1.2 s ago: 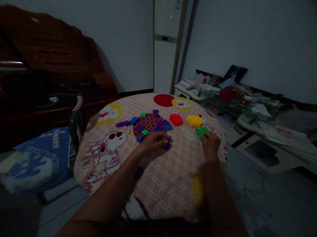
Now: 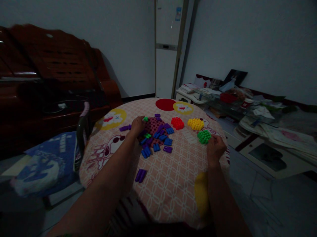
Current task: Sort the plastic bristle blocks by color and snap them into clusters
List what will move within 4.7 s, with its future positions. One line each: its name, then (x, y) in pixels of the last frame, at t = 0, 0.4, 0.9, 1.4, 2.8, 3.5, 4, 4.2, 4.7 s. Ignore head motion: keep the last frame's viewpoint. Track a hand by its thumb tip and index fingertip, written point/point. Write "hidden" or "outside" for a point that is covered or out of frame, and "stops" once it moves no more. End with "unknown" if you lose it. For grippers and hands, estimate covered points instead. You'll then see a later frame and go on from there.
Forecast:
green bristle block: (146, 119) hidden hidden hidden (197, 135) hidden hidden hidden hidden
green bristle block: (148, 136) (148, 136) (148, 136) (148, 136) (148, 136) hidden hidden hidden (196, 142)
left hand: (143, 122)/(144, 117) (146, 122)/(147, 119) (162, 122)/(164, 119) (155, 128)/(161, 126) (195, 135)/(196, 137) (162, 133)/(162, 132) (150, 137)/(148, 136) (150, 136)/(150, 134) (194, 145)/(194, 142)

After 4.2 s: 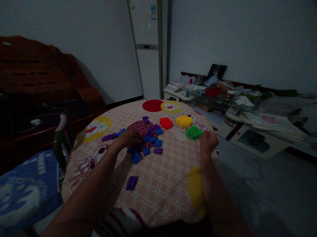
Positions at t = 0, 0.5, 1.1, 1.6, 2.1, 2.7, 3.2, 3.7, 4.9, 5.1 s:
green bristle block: hidden (185, 139) (185, 139) hidden hidden (203, 138) (201, 137) (201, 137) hidden hidden
left hand: (139, 141)/(139, 138) (184, 143)/(184, 139) (182, 144)/(187, 138) (142, 128)/(143, 123) (134, 133)/(135, 131) stops
right hand: (205, 134)/(203, 132) (206, 134)/(203, 131) (185, 142)/(186, 138) unknown

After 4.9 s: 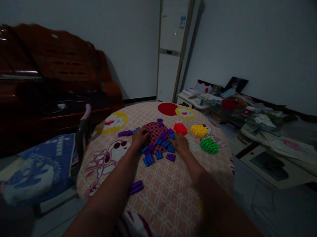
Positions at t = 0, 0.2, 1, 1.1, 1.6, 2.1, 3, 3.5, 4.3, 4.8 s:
blue bristle block: (172, 136) (176, 136) (186, 141) (187, 141) (187, 141) (187, 141) (187, 141) (187, 141) (187, 141) hidden
blue bristle block: (165, 144) (165, 144) (165, 144) (165, 144) (169, 141) (193, 138) (191, 139) (191, 139) (191, 139) hidden
blue bristle block: (171, 149) (171, 149) (171, 149) (171, 149) (171, 149) (171, 149) (169, 147) (194, 135) (193, 138) hidden
right hand: (171, 140)/(173, 136) (176, 139)/(175, 135) (176, 140)/(174, 138) (166, 143)/(167, 141) (167, 142)/(164, 139) (195, 137)/(193, 136) (169, 150)/(169, 148) (196, 134)/(195, 131) (193, 135)/(193, 135) (185, 142)/(187, 133)

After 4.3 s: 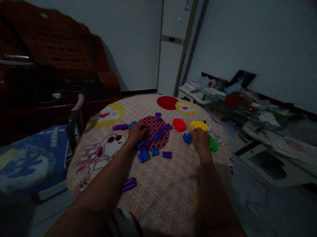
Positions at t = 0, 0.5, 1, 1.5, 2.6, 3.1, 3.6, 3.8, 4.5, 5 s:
blue bristle block: (156, 137) (156, 137) (156, 137) (156, 137) hidden (162, 140) (158, 147) (158, 138) (166, 137) (185, 135)
purple bristle block: (161, 130) (161, 130) (161, 130) (161, 130) (161, 130) (165, 134) (170, 140) (166, 137) hidden hidden
left hand: (145, 129)/(147, 128) (145, 129)/(147, 127) (146, 129)/(147, 128) (145, 129)/(148, 128) (158, 138)/(158, 137) (161, 139)/(161, 136) (160, 146)/(162, 144) (159, 137)/(160, 134) (166, 137)/(160, 137) (162, 134)/(160, 135)
right hand: (192, 131)/(192, 131) (183, 139)/(185, 129) (183, 140)/(183, 132) (193, 129)/(191, 130) (164, 146)/(164, 145) (168, 140)/(168, 133) (171, 138)/(172, 138) (168, 138)/(169, 135) (168, 139)/(169, 139) (188, 132)/(187, 132)

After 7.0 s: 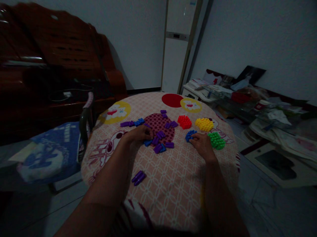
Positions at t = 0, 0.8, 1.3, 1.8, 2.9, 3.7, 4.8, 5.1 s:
blue bristle block: (162, 149) (162, 149) (162, 149) (162, 149) (162, 149) (162, 149) (169, 141) (170, 139)
blue bristle block: (148, 143) (149, 141) (150, 140) (150, 140) (165, 138) (192, 135) hidden hidden
left hand: (152, 139)/(151, 139) (153, 138)/(152, 137) (154, 136)/(153, 135) (154, 136)/(153, 134) (170, 134)/(168, 133) (169, 129)/(165, 130) (164, 151)/(164, 146) (169, 143)/(171, 138)
right hand: (190, 140)/(189, 139) (191, 139)/(192, 138) (191, 138)/(192, 137) (191, 138)/(191, 139) (164, 141)/(167, 141) (195, 132)/(196, 134) (205, 131)/(204, 139) (193, 132)/(193, 138)

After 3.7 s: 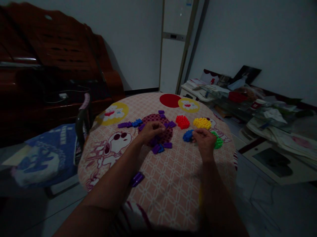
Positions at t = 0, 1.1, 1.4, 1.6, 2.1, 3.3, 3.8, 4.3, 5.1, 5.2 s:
blue bristle block: (161, 149) (166, 142) (168, 139) (172, 138) (194, 135) hidden hidden hidden hidden hidden
blue bristle block: (138, 122) (138, 122) (138, 122) (138, 122) (138, 122) (138, 122) (143, 120) (149, 118) (203, 137) (200, 139)
left hand: (167, 130)/(163, 130) (162, 152)/(163, 147) (167, 144)/(169, 138) (173, 142)/(175, 134) (174, 139)/(177, 129) (165, 130)/(167, 128) (139, 125)/(144, 122) (150, 122)/(151, 116) (172, 137)/(177, 129) (172, 136)/(176, 130)
right hand: (193, 132)/(194, 134) (202, 131)/(202, 138) (191, 132)/(190, 138) (174, 137)/(175, 144) (196, 133)/(197, 131) (200, 133)/(198, 136) (199, 132)/(197, 136) (200, 131)/(198, 133) (204, 135)/(205, 133) (203, 138)/(203, 135)

